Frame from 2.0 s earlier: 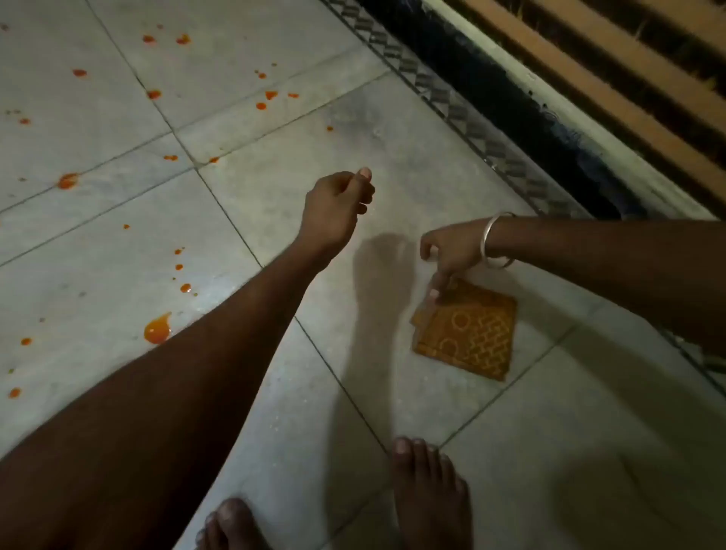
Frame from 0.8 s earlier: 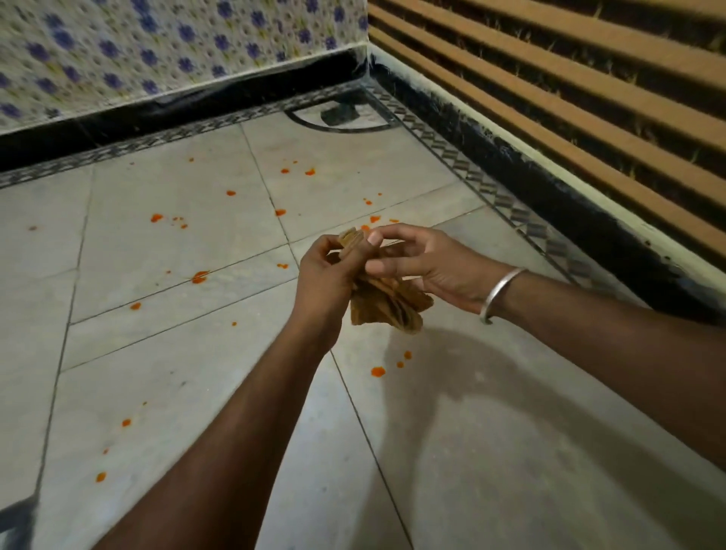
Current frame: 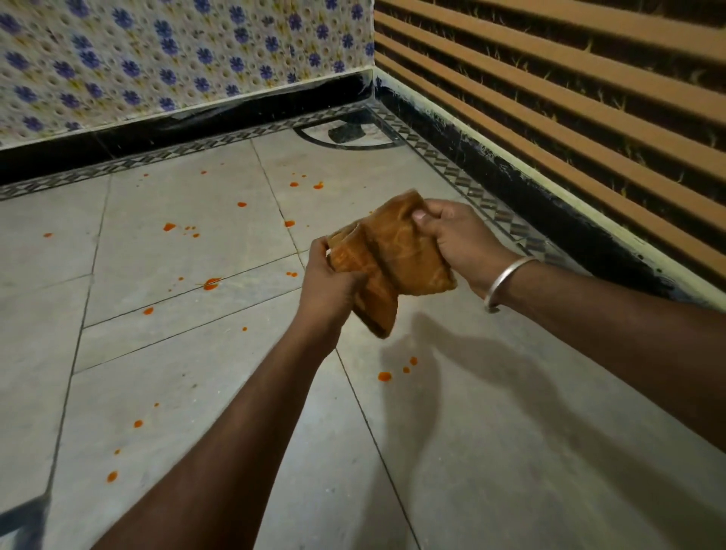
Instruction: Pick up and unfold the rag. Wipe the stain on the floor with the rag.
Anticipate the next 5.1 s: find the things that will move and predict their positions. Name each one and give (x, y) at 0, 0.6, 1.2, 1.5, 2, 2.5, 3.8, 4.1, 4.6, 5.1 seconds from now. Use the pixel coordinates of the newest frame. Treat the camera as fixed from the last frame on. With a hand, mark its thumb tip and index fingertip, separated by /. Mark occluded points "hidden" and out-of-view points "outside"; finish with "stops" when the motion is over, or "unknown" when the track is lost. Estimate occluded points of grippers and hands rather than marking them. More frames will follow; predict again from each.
orange patterned rag: (389, 259) (435, 272) (381, 287) (382, 292) (389, 291) (392, 307) (405, 354) (370, 362) (370, 371) (385, 384)
left hand: (362, 279)/(348, 238) (418, 273)/(416, 242) (354, 228)/(344, 227) (383, 287)/(318, 224) (382, 294)/(362, 251) (364, 293)/(366, 294) (445, 360)/(432, 321) (407, 367)/(390, 331) (407, 376)/(385, 338) (421, 388)/(397, 350)
right hand: (416, 207)/(395, 214) (398, 183)/(380, 191) (409, 229)/(390, 237) (402, 276)/(390, 242) (407, 282)/(400, 237) (409, 292)/(413, 286) (461, 341)/(462, 313) (463, 347)/(465, 317) stops

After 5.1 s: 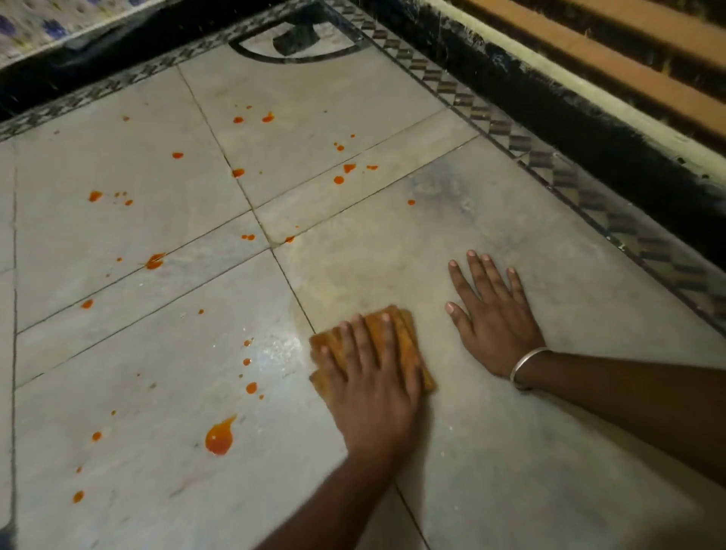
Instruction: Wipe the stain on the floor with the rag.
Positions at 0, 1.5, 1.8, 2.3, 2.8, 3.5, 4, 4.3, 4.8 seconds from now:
orange patterned rag: (371, 356) (363, 354) (351, 335) (269, 384) (246, 396) (253, 417) (238, 384) (243, 461) (237, 434)
left hand: (412, 359)/(380, 317) (424, 391)/(383, 330) (364, 334)/(358, 344) (270, 381)/(252, 341) (267, 394)/(237, 360) (276, 415)/(252, 370) (270, 379)/(229, 347) (274, 457)/(227, 425) (268, 426)/(219, 407)
right hand: (453, 306)/(459, 264) (458, 303)/(459, 266) (425, 315)/(420, 269) (293, 331)/(290, 296) (299, 333)/(297, 297) (296, 338)/(296, 298) (299, 342)/(295, 301) stops

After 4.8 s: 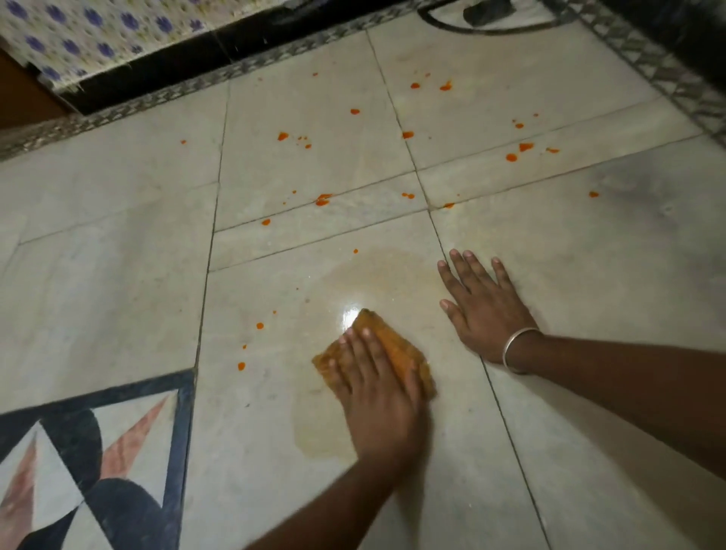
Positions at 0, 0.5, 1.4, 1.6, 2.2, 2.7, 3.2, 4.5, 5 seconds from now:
orange patterned rag: (374, 363) (363, 354) (347, 262) (331, 255) (313, 289) (304, 302) (303, 276) (261, 347) (272, 350)
left hand: (404, 366)/(362, 335) (418, 367)/(361, 331) (349, 249)/(337, 221) (361, 233)/(353, 209) (345, 272)/(328, 242) (342, 286)/(331, 254) (320, 292)/(310, 283) (291, 337)/(265, 304) (305, 341)/(280, 306)
right hand: (447, 301)/(447, 265) (448, 297)/(448, 271) (418, 256)/(420, 223) (403, 256)/(406, 224) (402, 262)/(406, 230) (364, 293)/(375, 261) (360, 300)/(372, 266) (324, 305)/(337, 271) (326, 306)/(336, 270)

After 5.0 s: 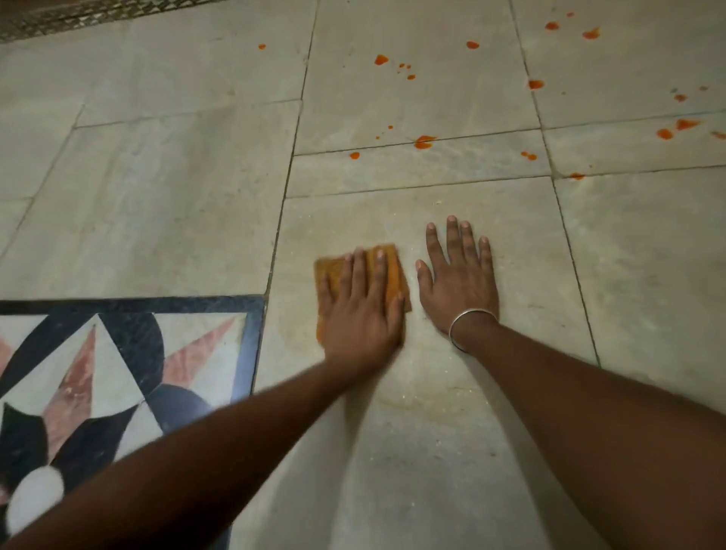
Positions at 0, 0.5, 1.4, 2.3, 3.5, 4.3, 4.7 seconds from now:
orange patterned rag: (361, 295) (368, 328) (380, 406) (357, 318) (192, 365) (185, 447) (201, 388)
left hand: (400, 293)/(375, 250) (405, 334)/(386, 284) (428, 423)/(409, 361) (332, 281)/(343, 282) (209, 346)/(189, 315) (202, 420)/(168, 394) (225, 364)/(192, 336)
right hand: (423, 260)/(438, 223) (424, 261)/(438, 224) (446, 291)/(444, 252) (393, 263)/(356, 280) (275, 352)/(279, 310) stops

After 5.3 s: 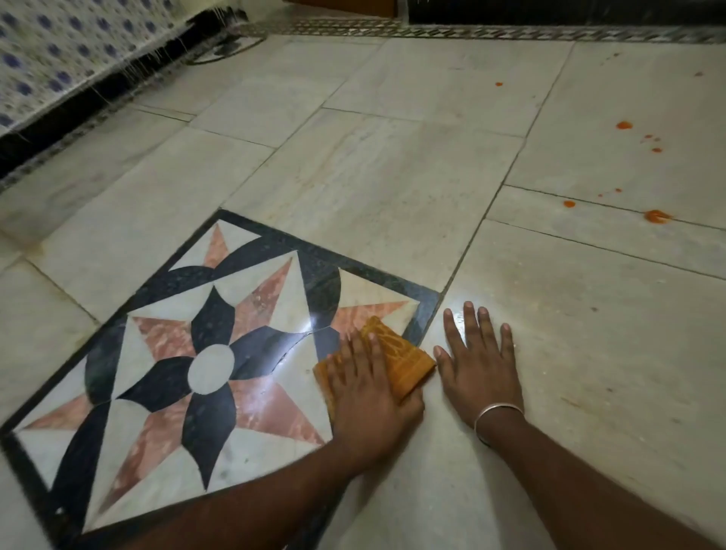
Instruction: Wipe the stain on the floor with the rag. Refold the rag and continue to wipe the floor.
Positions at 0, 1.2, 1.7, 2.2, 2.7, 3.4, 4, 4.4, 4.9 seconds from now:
orange patterned rag: (374, 366) outside outside outside outside outside outside outside outside
left hand: (422, 383)/(370, 327) outside outside outside outside outside outside outside outside
right hand: (442, 349)/(454, 315) outside outside outside outside outside outside outside outside

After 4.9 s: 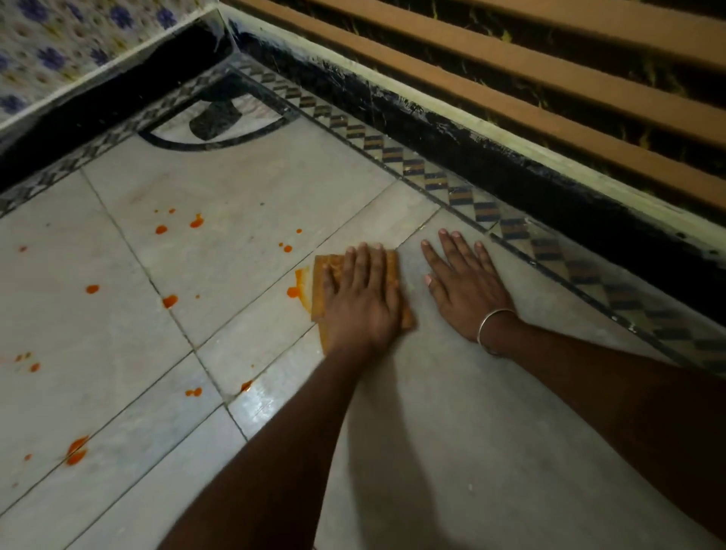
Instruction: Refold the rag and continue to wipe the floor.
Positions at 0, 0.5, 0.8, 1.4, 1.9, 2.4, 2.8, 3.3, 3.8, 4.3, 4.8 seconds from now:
orange patterned rag: (361, 297) (344, 321) (353, 339) (307, 309) (283, 301) (332, 318) (325, 332) (314, 344) (271, 362) (239, 358) (230, 372)
left hand: (394, 280)/(372, 245) (383, 298)/(350, 265) (398, 344)/(368, 320) (260, 290)/(264, 296) (311, 283)/(277, 259) (362, 301)/(329, 273) (354, 315)/(320, 285) (355, 332)/(331, 293) (309, 350)/(281, 314) (267, 341)/(237, 312) (258, 352)/(227, 324)
right hand: (430, 274)/(430, 239) (431, 277)/(429, 241) (430, 275)/(431, 240) (429, 275)/(429, 240) (374, 276)/(367, 242) (379, 275)/(376, 241) (380, 274)/(381, 241) (365, 286)/(368, 243) (368, 295)/(373, 253) (368, 335)/(374, 282) (321, 380)/(320, 327)

